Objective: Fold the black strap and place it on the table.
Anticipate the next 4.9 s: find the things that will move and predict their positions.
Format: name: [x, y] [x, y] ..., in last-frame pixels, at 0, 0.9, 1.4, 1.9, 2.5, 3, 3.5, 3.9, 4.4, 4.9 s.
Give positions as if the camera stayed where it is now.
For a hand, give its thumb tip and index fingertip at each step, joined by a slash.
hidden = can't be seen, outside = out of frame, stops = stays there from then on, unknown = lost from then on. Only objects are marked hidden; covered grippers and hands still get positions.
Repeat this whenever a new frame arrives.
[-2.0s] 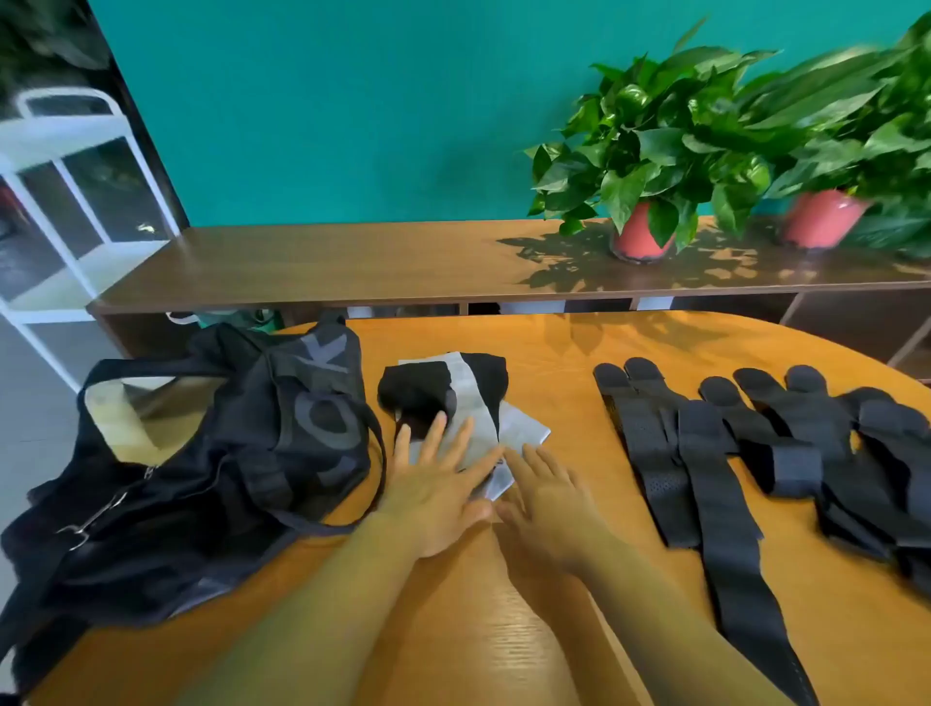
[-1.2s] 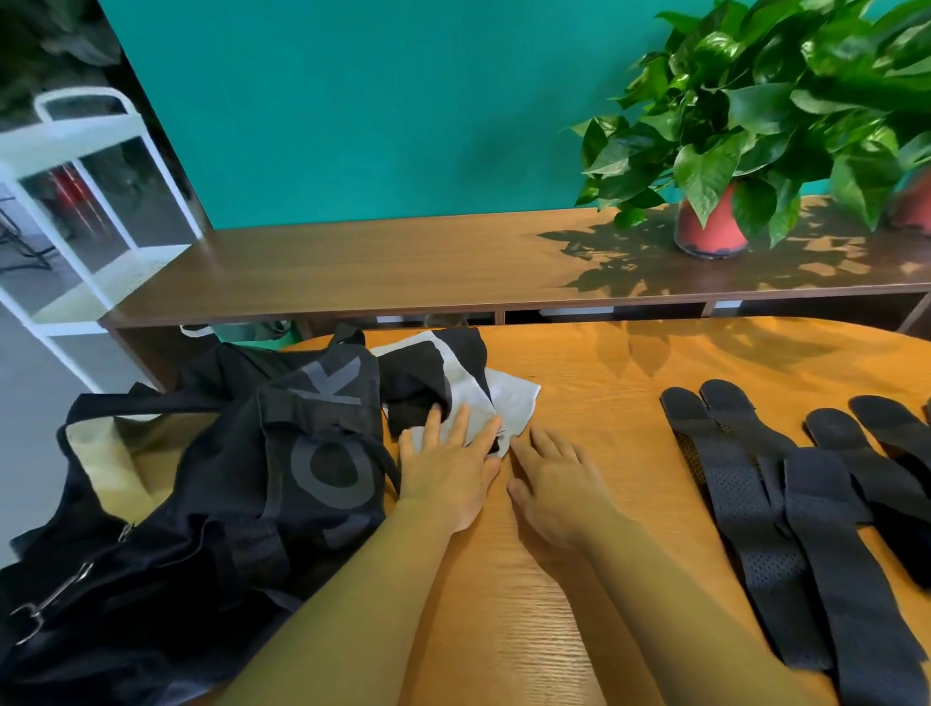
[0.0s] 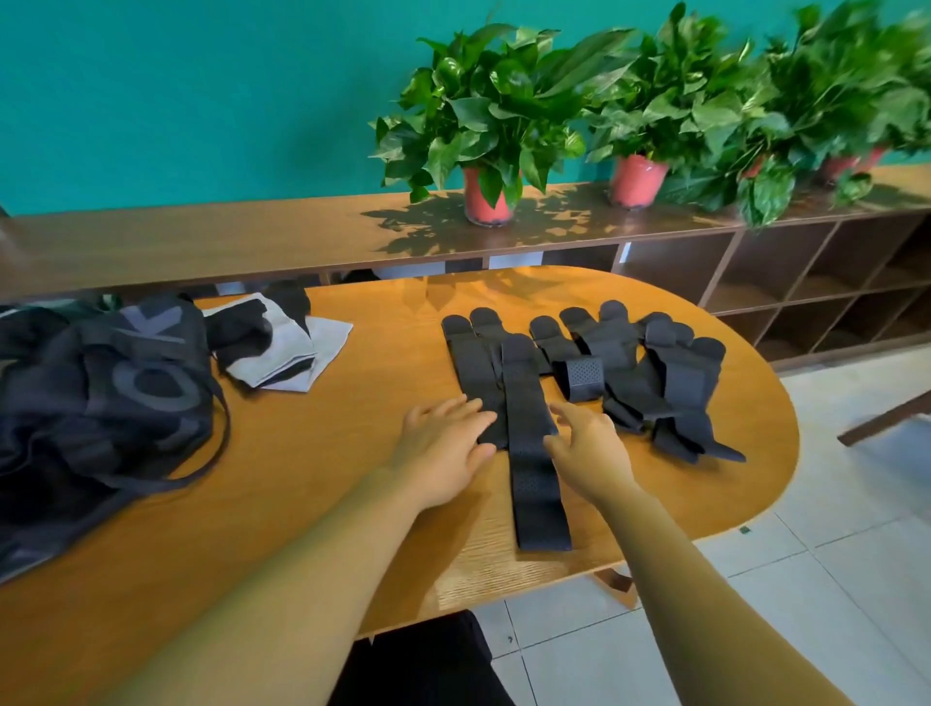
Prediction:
black strap: [531, 441] [528, 446] [409, 482] [374, 458] [380, 452] [381, 448] [370, 450] [367, 451] [369, 440] [372, 436]
left hand: [492, 436]/[497, 401] [513, 450]/[502, 385] [388, 467]/[398, 440] [354, 486]/[368, 454] [370, 514]/[386, 472] [372, 503]/[385, 464] [376, 550]/[378, 486] [362, 528]/[371, 490] [354, 483]/[351, 479] [359, 490]/[348, 452]
right hand: [551, 433]/[547, 402] [544, 413]/[541, 390] [424, 430]/[411, 417] [385, 426]/[372, 404] [380, 413]/[367, 383] [382, 391]/[371, 371] [408, 487]/[377, 446] [394, 540]/[387, 484] [394, 482]/[401, 475] [389, 483]/[399, 475]

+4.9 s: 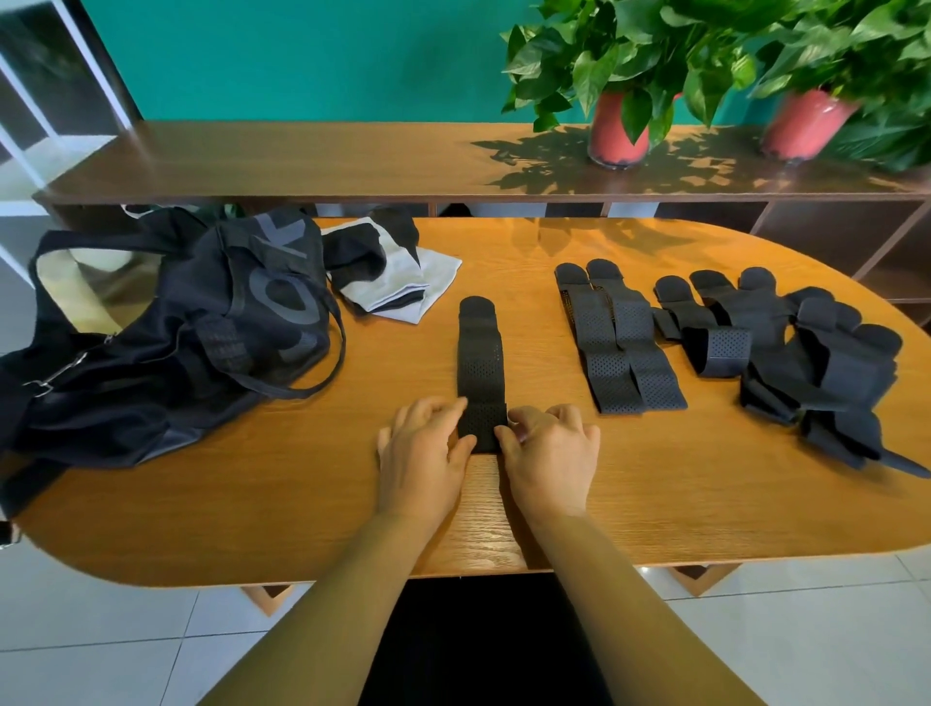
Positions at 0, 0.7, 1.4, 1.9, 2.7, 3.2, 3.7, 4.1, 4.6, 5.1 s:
black strap: [482, 378] [483, 374] [476, 369] [475, 368] [484, 423] [482, 411] [487, 407] [494, 407] [491, 452] [498, 448]
left hand: [471, 430]/[462, 390] [480, 425]/[485, 422] [460, 398]/[459, 394] [461, 401]/[451, 368] [488, 487]/[482, 457] [468, 426]/[466, 427] [468, 419]/[462, 436] [475, 420]/[466, 402] [468, 478]/[492, 432] [471, 460]/[464, 462]
right hand: [500, 429]/[510, 422] [511, 452]/[496, 429] [499, 398]/[507, 389] [495, 395]/[509, 381] [519, 498]/[500, 466] [510, 432]/[514, 425] [510, 423]/[512, 428] [511, 432]/[516, 407] [532, 489]/[503, 444] [524, 457]/[514, 454]

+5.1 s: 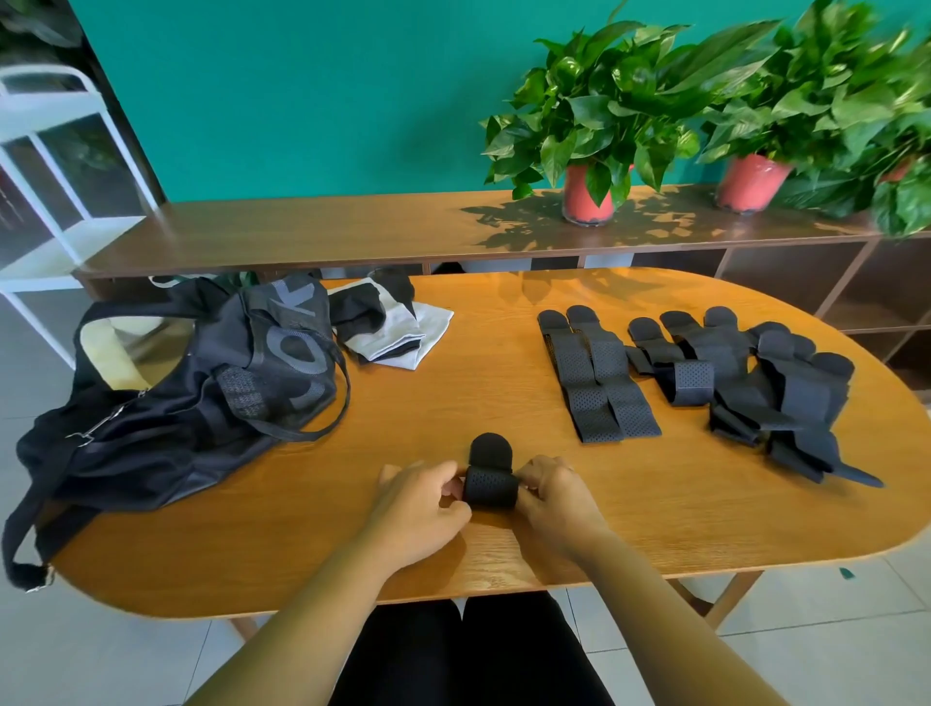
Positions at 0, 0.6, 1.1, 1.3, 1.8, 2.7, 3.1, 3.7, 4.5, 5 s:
black strap: [490, 477] [492, 473] [485, 469] [490, 466] [417, 466] [267, 490] [258, 494] stops
black strap: [575, 374] [575, 374] [575, 374] [575, 374] [575, 374] [575, 374] [575, 374] [575, 367] [491, 443] [491, 440]
left hand: [465, 489]/[460, 492] [480, 458]/[473, 472] [472, 459]/[464, 429] [473, 478]/[485, 454] [406, 480]/[414, 467] [255, 525]/[266, 501] [388, 490]/[406, 473] [593, 412]/[598, 382] [496, 481]/[506, 458] [502, 503]/[510, 461]
right hand: [514, 485]/[505, 483] [512, 461]/[507, 454] [502, 448]/[514, 438] [507, 460]/[506, 443] [446, 476]/[425, 457] [317, 497]/[271, 474] [432, 461]/[429, 434] [622, 417]/[611, 397] [557, 426]/[543, 397] [492, 429]/[476, 401]

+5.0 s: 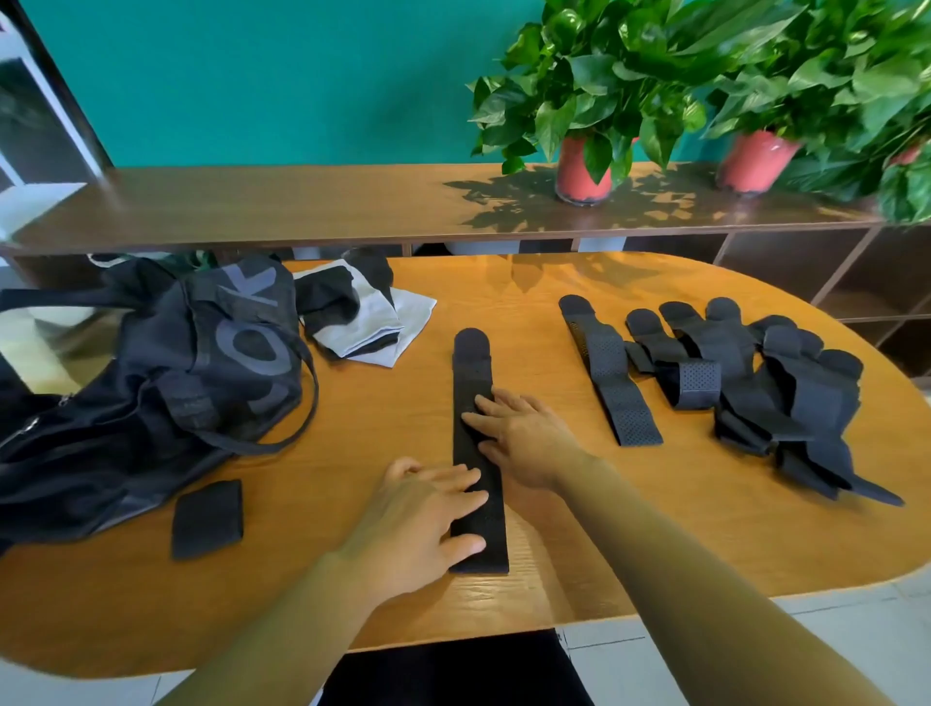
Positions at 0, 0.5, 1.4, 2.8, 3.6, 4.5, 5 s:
black strap: [477, 448] [477, 452] [475, 450] [473, 432] [472, 436] [465, 422] [467, 443]
left hand: [490, 529]/[498, 477] [488, 527]/[496, 478] [476, 545]/[480, 502] [467, 483]/[482, 448] [469, 480]/[474, 473] [463, 459]/[466, 425] [458, 512]/[471, 462]
right hand: [478, 437]/[460, 404] [482, 392]/[464, 364] [518, 548]/[496, 494] [501, 473]/[514, 467] [511, 490]/[496, 476] [496, 453]/[497, 434] [497, 493]/[482, 472]

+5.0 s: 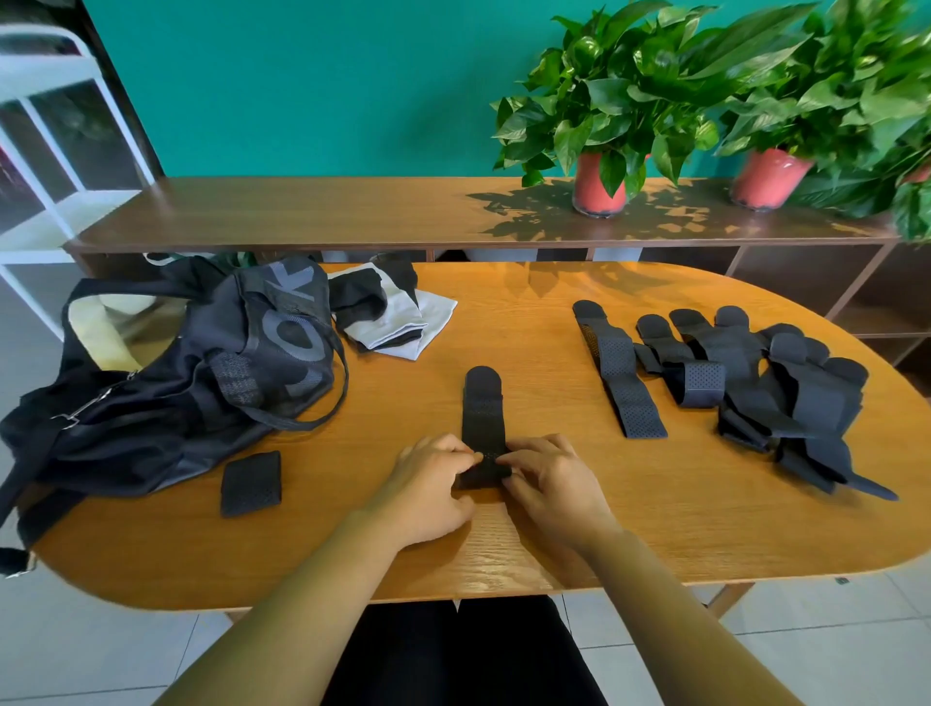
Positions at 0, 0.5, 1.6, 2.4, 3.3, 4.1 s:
black strap: [483, 429] [481, 427] [484, 454] [495, 446] [501, 442] [390, 459]
left hand: [474, 488]/[486, 445] [469, 450]/[455, 474] [480, 496]/[479, 449] [483, 465]/[488, 460] [492, 427]/[476, 421] [355, 502]/[373, 479]
right hand: [509, 473]/[496, 454] [507, 442]/[499, 444] [501, 492]/[481, 444] [510, 467]/[496, 452] [516, 439]/[523, 426] [399, 480]/[400, 465]

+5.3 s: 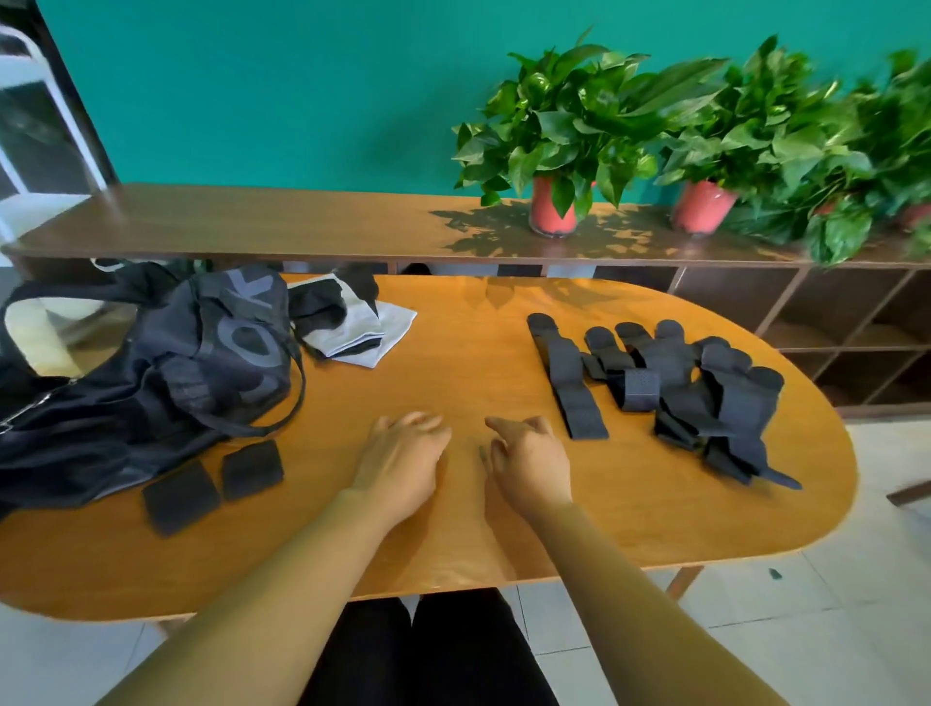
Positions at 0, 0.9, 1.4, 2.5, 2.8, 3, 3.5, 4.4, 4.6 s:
black strap: [566, 376] [464, 401] [445, 430] [442, 438] [440, 438] [439, 430] [438, 422] stops
left hand: [422, 438]/[453, 415] [468, 425]/[467, 398] [446, 466]/[452, 434] [422, 510]/[444, 472] [442, 513]/[446, 476] [440, 485]/[445, 475] [436, 446]/[419, 430] [431, 458]/[418, 410] [429, 462]/[440, 437]
right hand: [498, 440]/[490, 410] [470, 469]/[460, 461] [462, 424]/[436, 407] [480, 516]/[447, 468] [454, 533]/[446, 471] [460, 506]/[449, 475] [455, 449]/[458, 464] [455, 449]/[469, 460] [453, 451]/[470, 460]

